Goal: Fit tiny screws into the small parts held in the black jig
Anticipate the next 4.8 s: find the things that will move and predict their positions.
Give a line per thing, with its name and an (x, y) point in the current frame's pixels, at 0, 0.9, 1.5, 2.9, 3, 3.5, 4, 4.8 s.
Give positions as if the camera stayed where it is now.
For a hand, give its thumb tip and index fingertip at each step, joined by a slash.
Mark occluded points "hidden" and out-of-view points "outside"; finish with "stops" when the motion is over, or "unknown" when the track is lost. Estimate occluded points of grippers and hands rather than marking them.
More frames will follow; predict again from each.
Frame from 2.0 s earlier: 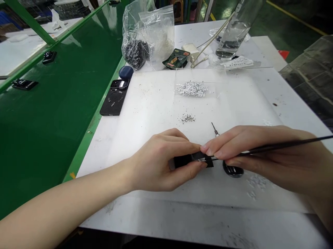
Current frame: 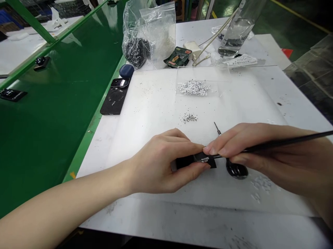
black tweezers: (271, 144) (273, 141) (268, 143) (270, 141) (270, 142) (269, 144) (264, 145) (276, 154)
right hand: (226, 159)/(222, 156) (230, 158)/(226, 156) (229, 157)/(225, 157) (229, 156)/(226, 154) (228, 157)/(225, 155) (231, 161)/(229, 159) (230, 160)/(227, 159) (235, 167)/(226, 169)

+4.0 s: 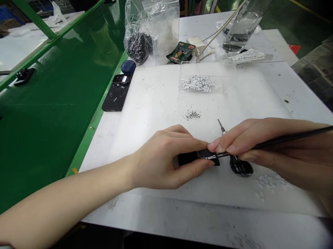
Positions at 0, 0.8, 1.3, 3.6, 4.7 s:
black tweezers: (273, 141) (287, 150) (293, 108) (259, 120) (293, 114)
black jig plate with post: (199, 157) (199, 157) (201, 157) hidden (211, 150)
small white plastic part: (210, 158) (208, 158) (208, 158) hidden (218, 151)
right hand: (235, 157)/(233, 155) (241, 164)/(232, 165) (231, 117)/(223, 116) (217, 123)/(210, 115) (255, 119)/(249, 121)

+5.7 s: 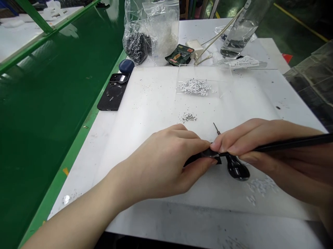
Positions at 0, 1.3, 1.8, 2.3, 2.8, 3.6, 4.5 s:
black tweezers: (276, 145) (274, 145) (275, 146) (278, 145) (274, 148) (275, 152) (284, 143)
right hand: (236, 159)/(231, 155) (238, 158)/(231, 154) (238, 159)/(232, 155) (237, 161)/(232, 155) (236, 162)/(229, 159) (238, 163)/(229, 162) (241, 157)/(233, 153)

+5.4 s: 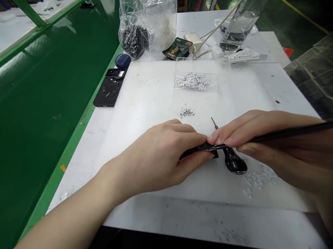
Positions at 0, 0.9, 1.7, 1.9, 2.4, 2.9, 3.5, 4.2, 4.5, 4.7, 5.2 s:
black tweezers: (273, 136) (267, 134) (269, 134) (272, 135) (273, 145) (242, 142) (245, 147) stops
black bulb-handled screwdriver: (232, 157) (232, 157) (232, 157) (232, 157) (232, 157) (232, 157) (232, 157) (242, 147) (237, 133) (256, 138) (241, 143)
black jig plate with post: (200, 149) (200, 149) (200, 150) (200, 150) (199, 150) (197, 148) (198, 147) (196, 147) (194, 147) (195, 147) (190, 147)
left hand: (210, 154)/(208, 153) (208, 154)/(204, 156) (208, 154)/(204, 156) (209, 154)/(205, 156) (210, 154)/(209, 154) (210, 157)/(214, 147) (209, 157)/(213, 146) (209, 156)/(213, 147) (209, 155)/(209, 151) stops
right hand: (237, 150)/(229, 145) (233, 147)/(226, 143) (235, 150)/(229, 143) (233, 150)/(228, 144) (234, 155)/(227, 155) (242, 130)/(227, 132) (222, 135)/(214, 127) (233, 126)/(228, 126) (254, 110)/(240, 110) (263, 110)/(262, 113) (250, 124)/(251, 125)

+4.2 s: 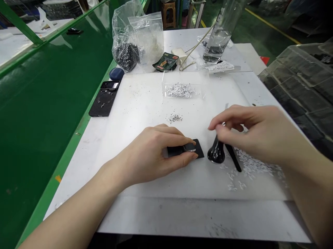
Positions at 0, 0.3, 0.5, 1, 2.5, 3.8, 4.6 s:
black bulb-handled screwdriver: (218, 147) (207, 136) (216, 138) (205, 143) (210, 147) stops
small white plastic part: (193, 150) hidden hidden hidden (175, 97) hidden hidden
left hand: (195, 157)/(199, 149) (194, 156)/(196, 153) (194, 156)/(198, 154) (194, 157)/(197, 154) (175, 102)/(173, 88) (188, 154)/(196, 146) (192, 151)/(196, 138)
right hand: (215, 129)/(211, 129) (225, 115)/(215, 116) (230, 116)/(228, 118) (221, 127)/(219, 129) (223, 144)/(217, 144) (218, 132)/(218, 133) (205, 145)/(203, 137)

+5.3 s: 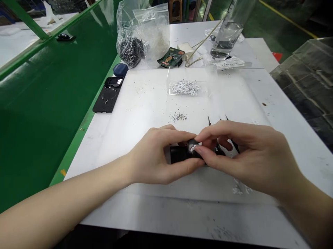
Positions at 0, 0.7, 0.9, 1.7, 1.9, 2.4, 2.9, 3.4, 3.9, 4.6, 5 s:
black tweezers: (235, 144) (235, 144) (237, 146) (270, 104) (285, 86) (257, 116) (227, 128) (222, 131) (226, 131) (251, 131) (250, 133)
black jig plate with post: (187, 152) (191, 157) (191, 157) (190, 157) (190, 157) (189, 158) (188, 159) (188, 158) (188, 159) (186, 153) (186, 153)
small white plastic part: (194, 148) (197, 159) (197, 159) (198, 160) (198, 160) (199, 160) (199, 161) (198, 161) (199, 160) (195, 152) (196, 152)
left hand: (199, 160)/(205, 153) (201, 164)/(216, 157) (199, 165)/(214, 155) (201, 166)/(207, 158) (201, 165)/(206, 158) (201, 164)/(206, 161) (200, 165)/(207, 162) (202, 165)/(205, 163) (203, 165)/(205, 162) (198, 157)/(198, 158) (199, 158)/(197, 160)
right hand: (197, 148)/(197, 145) (220, 129)/(220, 119) (219, 130)/(215, 118) unknown

